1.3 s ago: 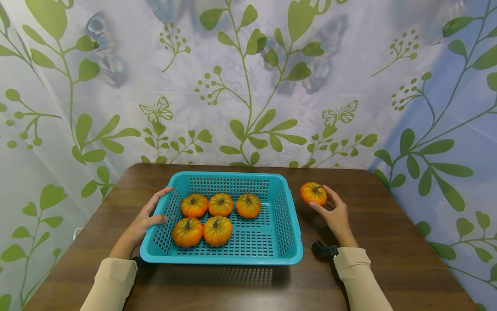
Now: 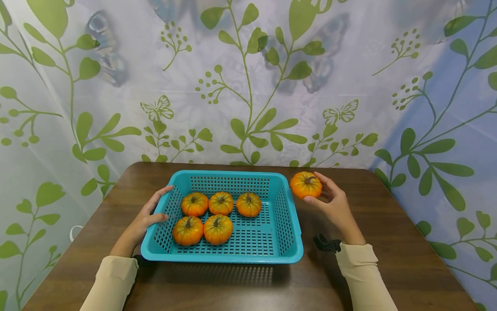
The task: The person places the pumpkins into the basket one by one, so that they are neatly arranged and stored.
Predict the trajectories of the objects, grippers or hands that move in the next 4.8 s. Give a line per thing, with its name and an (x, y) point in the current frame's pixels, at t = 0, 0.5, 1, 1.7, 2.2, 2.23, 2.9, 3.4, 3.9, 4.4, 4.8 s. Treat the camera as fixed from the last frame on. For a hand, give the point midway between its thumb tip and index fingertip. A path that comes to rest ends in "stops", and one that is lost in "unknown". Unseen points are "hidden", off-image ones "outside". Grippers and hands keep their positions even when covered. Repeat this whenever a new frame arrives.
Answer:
small orange pumpkin: (305, 185) (298, 190) (291, 197) (280, 212) (271, 218) (271, 219) (262, 228) (261, 229) (256, 230) (253, 231) (250, 229)
right hand: (315, 186) (307, 190) (300, 197) (287, 212) (277, 218) (276, 218) (267, 227) (264, 228) (261, 229) stops

